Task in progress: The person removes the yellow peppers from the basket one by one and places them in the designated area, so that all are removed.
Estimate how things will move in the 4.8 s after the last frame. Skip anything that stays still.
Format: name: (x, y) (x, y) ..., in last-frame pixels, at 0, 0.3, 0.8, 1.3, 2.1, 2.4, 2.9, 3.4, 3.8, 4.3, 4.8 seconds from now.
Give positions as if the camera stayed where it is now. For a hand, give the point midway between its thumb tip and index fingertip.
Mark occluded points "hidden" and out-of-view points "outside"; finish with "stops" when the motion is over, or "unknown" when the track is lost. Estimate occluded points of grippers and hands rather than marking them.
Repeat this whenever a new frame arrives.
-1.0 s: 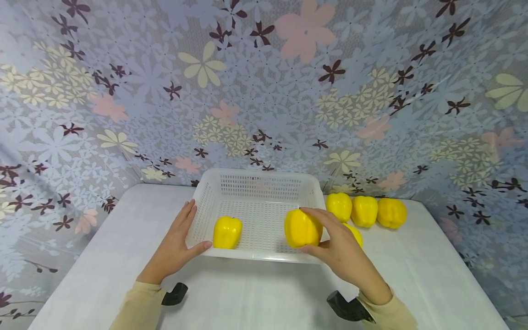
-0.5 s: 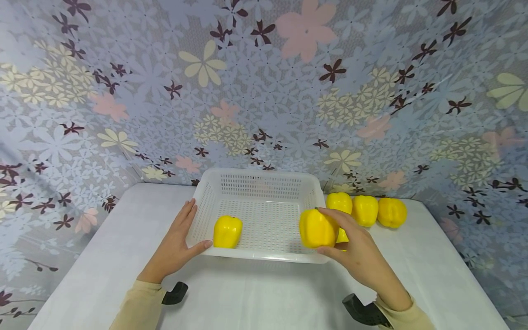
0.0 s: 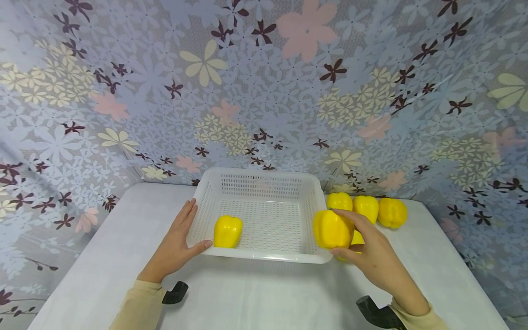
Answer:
yellow bell pepper: (333, 230) (340, 231) (355, 233) (366, 233) (382, 234) (383, 234) (384, 235) (383, 236) (382, 238) (380, 243) (378, 244)
right hand: (339, 230) (345, 231) (359, 232) (371, 231) (386, 234) (387, 234) (388, 234) (388, 236) (386, 239) (383, 243) (381, 243)

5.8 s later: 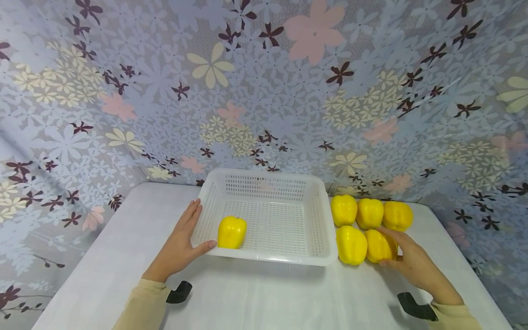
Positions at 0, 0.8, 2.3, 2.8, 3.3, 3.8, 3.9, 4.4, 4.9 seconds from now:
right hand: (382, 244) (382, 242) (358, 224) (335, 224) (309, 224) (288, 223) (284, 223) (260, 223) (246, 220)

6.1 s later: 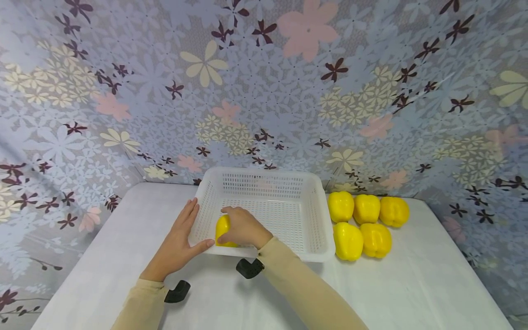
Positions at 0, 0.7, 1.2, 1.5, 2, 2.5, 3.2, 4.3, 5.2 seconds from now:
yellow bell pepper: (229, 231) (228, 231) (228, 232) (228, 231) (227, 229) (229, 227) (238, 223) (264, 224) (296, 224)
right hand: (227, 225) (228, 228) (229, 228) (229, 228) (228, 226) (230, 223) (242, 220) (269, 223) (299, 224)

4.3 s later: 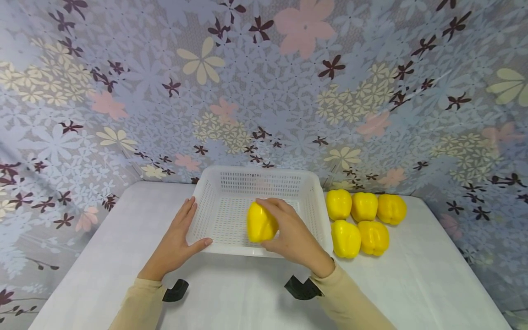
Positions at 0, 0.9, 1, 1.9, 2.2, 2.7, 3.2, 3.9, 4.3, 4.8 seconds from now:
yellow bell pepper: (262, 222) (294, 222) (298, 222) (338, 227) (346, 229) (363, 235) (381, 237) (400, 240) (408, 240) (412, 240)
right hand: (267, 221) (297, 222) (302, 222) (342, 227) (349, 227) (367, 234) (383, 238) (404, 242) (411, 241) (415, 238)

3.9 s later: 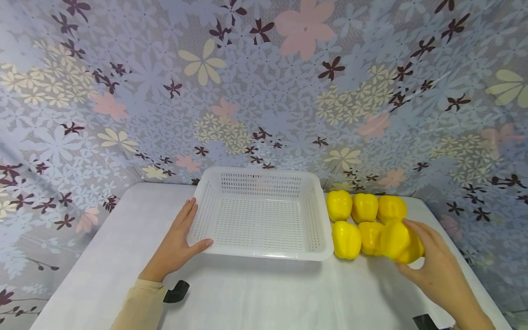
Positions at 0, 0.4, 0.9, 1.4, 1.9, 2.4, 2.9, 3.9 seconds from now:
yellow bell pepper: (401, 241) (408, 241) (413, 241) (411, 241) (406, 243) (404, 244) (404, 242) (402, 240)
right hand: (405, 242) (411, 241) (416, 238) (413, 239) (407, 241) (405, 242) (403, 239) (405, 234)

